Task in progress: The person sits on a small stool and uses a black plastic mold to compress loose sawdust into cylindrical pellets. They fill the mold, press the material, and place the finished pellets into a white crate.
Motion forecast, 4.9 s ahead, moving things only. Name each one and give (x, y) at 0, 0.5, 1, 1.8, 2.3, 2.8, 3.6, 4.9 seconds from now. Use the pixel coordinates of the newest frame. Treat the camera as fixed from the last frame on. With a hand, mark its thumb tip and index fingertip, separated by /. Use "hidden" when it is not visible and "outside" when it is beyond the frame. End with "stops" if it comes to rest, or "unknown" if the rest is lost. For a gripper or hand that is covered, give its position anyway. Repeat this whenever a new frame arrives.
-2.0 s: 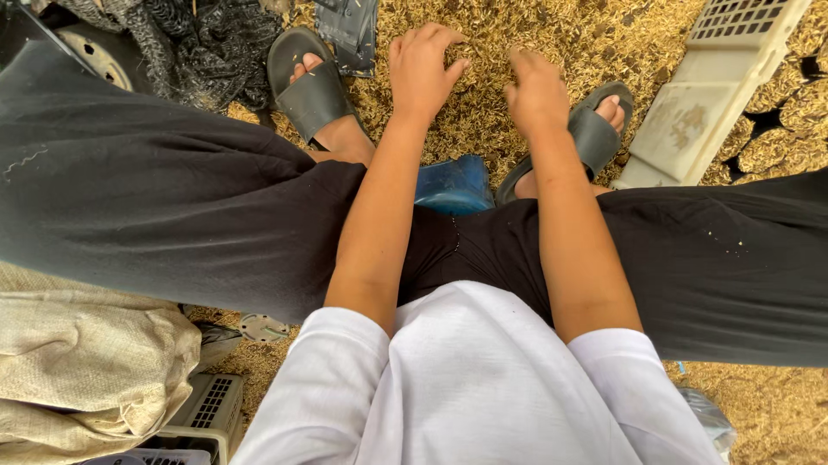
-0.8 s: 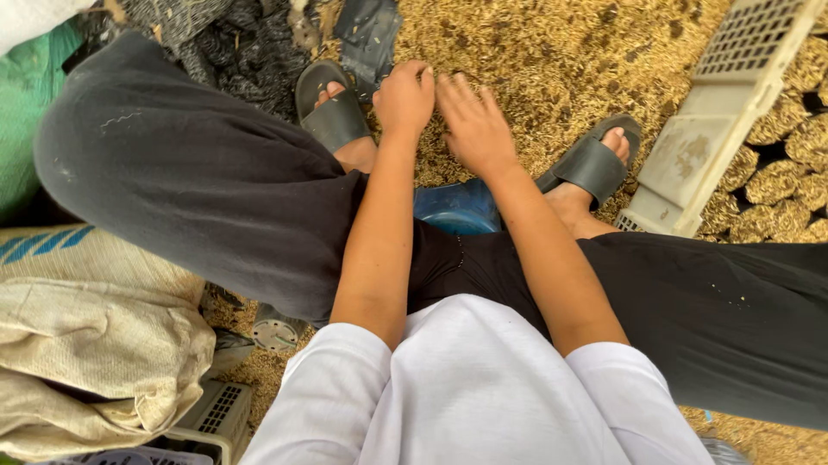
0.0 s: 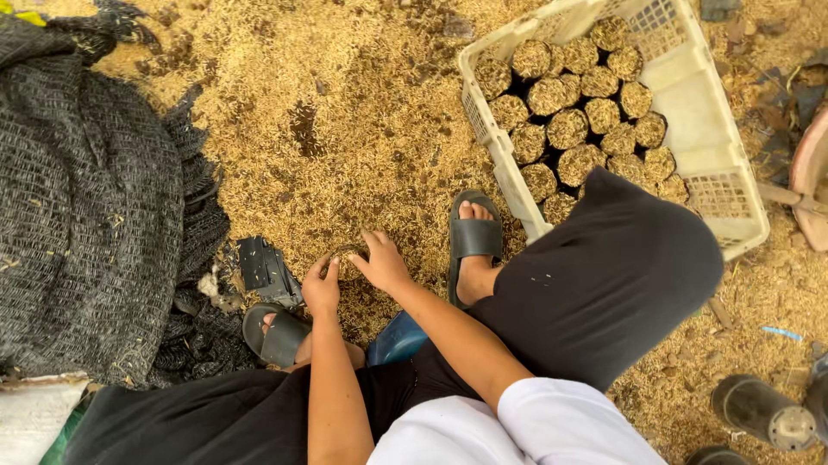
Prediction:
black planting bag filled with husks: (347, 258) (349, 257) (341, 257) (325, 261) (193, 250) (615, 231) (600, 226) hidden
left hand: (337, 255)/(326, 251) (345, 253)/(331, 247) (343, 249)/(320, 252) (294, 241)/(313, 243) (193, 251)/(216, 218) (253, 233)/(270, 217) (267, 238)/(282, 228) (275, 234)/(261, 235)
right hand: (348, 256)/(362, 228) (344, 253)/(359, 238) (350, 248)/(356, 252) (343, 260)/(349, 263) (264, 216)/(282, 231) (656, 230)/(659, 249) (599, 212)/(612, 234) (588, 225)/(608, 217)

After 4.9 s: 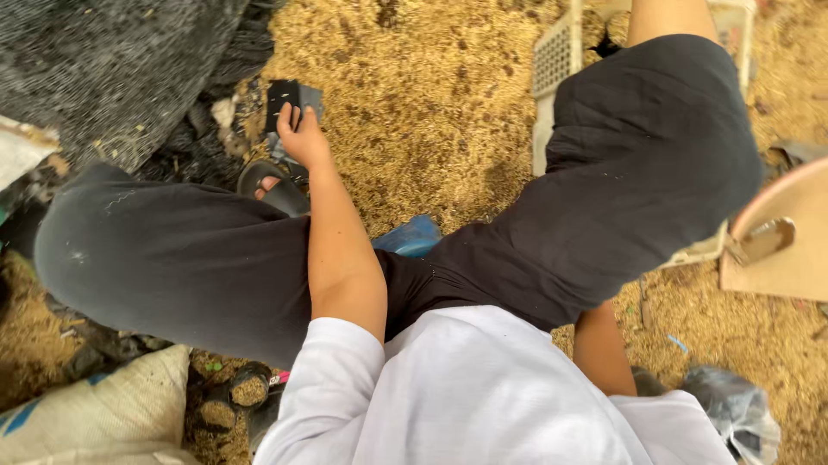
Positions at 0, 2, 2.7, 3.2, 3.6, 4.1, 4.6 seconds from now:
small black plastic planting bag: (283, 102) (315, 102) (346, 109) (387, 85) (411, 96) (387, 85) (404, 77)
left hand: (298, 99)/(279, 96) (314, 113)/(295, 102) (340, 116)/(331, 114) (369, 87)/(352, 71) (411, 91)/(403, 84) (382, 96)/(378, 94) (392, 92)/(384, 89)

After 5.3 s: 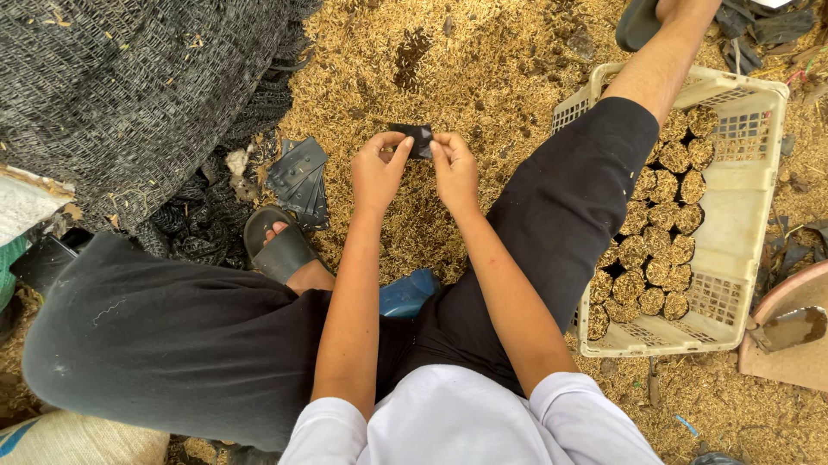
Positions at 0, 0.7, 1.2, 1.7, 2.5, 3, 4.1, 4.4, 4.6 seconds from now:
small black plastic planting bag: (410, 141) (418, 132) (429, 140) (426, 147) (391, 135) (372, 136) stops
left hand: (408, 142)/(398, 136) (379, 136)/(339, 115) (418, 154)/(406, 126) (410, 152)/(402, 124) (377, 153)/(375, 149) (359, 153)/(356, 157) (357, 150)/(358, 150) (362, 146)/(360, 150) (366, 147)/(363, 151)
right hand: (433, 145)/(431, 143) (425, 149)/(428, 151) (419, 162)/(429, 165) (437, 145)/(444, 145) (403, 156)/(405, 144) (594, 206)/(597, 200) (628, 164)/(630, 152) (642, 171)/(648, 150) (628, 153)/(633, 140)

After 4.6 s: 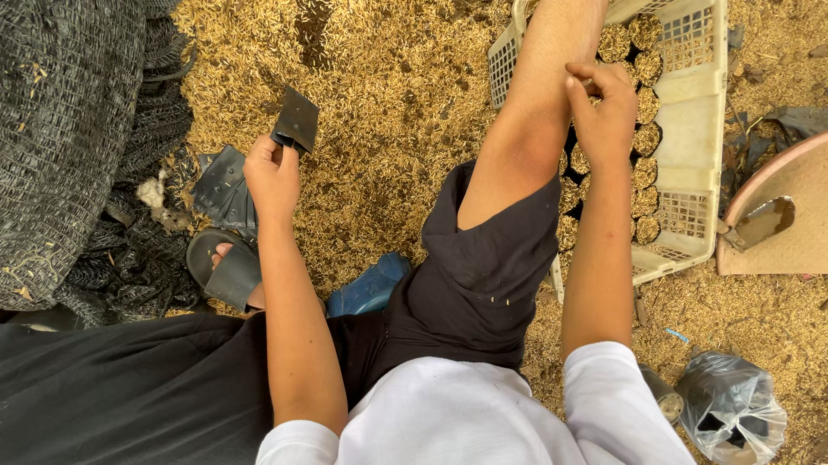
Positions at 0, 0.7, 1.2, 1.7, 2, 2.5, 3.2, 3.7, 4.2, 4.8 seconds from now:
small black plastic planting bag: (296, 120) (298, 123) (310, 120) (351, 130) (359, 132) (346, 131) (361, 135) (362, 141) (364, 150) (362, 143)
left hand: (291, 139)/(290, 143) (295, 140)/(292, 144) (307, 134)/(303, 132) (342, 141)/(339, 137) (345, 140)/(342, 141) (338, 146)/(326, 126) (347, 147)/(336, 132) (335, 142)/(334, 134) (340, 149)/(341, 140) (346, 153)/(337, 127)
right hand: (568, 84)/(571, 68) (520, 155)/(527, 130) (683, 52)/(696, 35) (363, 135)/(367, 130) (373, 133)/(375, 129) (367, 135)/(367, 124) (380, 140)/(379, 118) (381, 137)/(386, 123) (374, 143)/(382, 127) (369, 131)/(376, 117)

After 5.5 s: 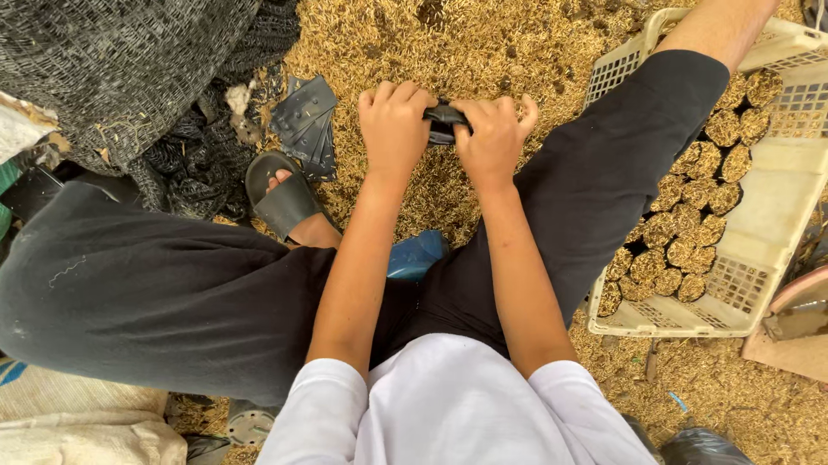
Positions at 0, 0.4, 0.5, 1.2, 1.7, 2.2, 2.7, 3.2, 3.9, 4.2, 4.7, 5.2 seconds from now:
small black plastic planting bag: (444, 123) (446, 122) (444, 127) (439, 133) (451, 126) (448, 134) (365, 89) (350, 80) (385, 112) (397, 121) (415, 123) (427, 131)
left hand: (424, 107)/(430, 102) (434, 124)/(431, 103) (430, 117)/(425, 106) (428, 123)/(428, 122) (434, 133)/(437, 128) (432, 143)/(435, 143) (346, 101)/(345, 76) (329, 91)/(324, 68) (362, 122)/(367, 97) (376, 131)/(380, 106) (397, 135)/(404, 109) (417, 149)/(417, 120)
right hand: (456, 115)/(452, 105) (459, 120)/(460, 101) (450, 121)/(459, 107) (439, 142)/(453, 131) (446, 131)/(459, 123) (455, 131)/(461, 119) (447, 174)/(467, 202) (344, 240)/(338, 220) (405, 167)/(405, 126) (427, 168)/(404, 151) (432, 123)/(448, 87) (422, 147)/(426, 112)

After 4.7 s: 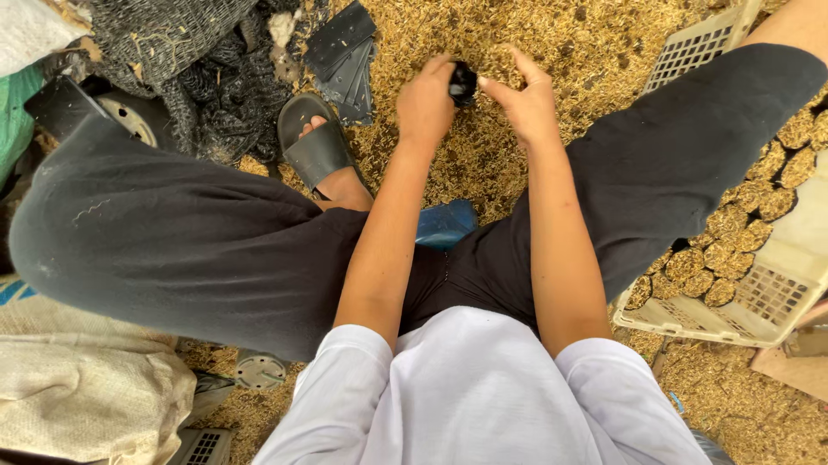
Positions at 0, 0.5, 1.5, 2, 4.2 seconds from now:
left hand: (439, 94)/(451, 66) (457, 112)/(463, 80) (445, 107)/(457, 65) (446, 113)/(447, 69) (474, 329)/(467, 325)
right hand: (481, 84)/(503, 46) (465, 110)/(475, 71) (476, 90)/(483, 83) (482, 97)/(496, 83) (494, 110)/(517, 104)

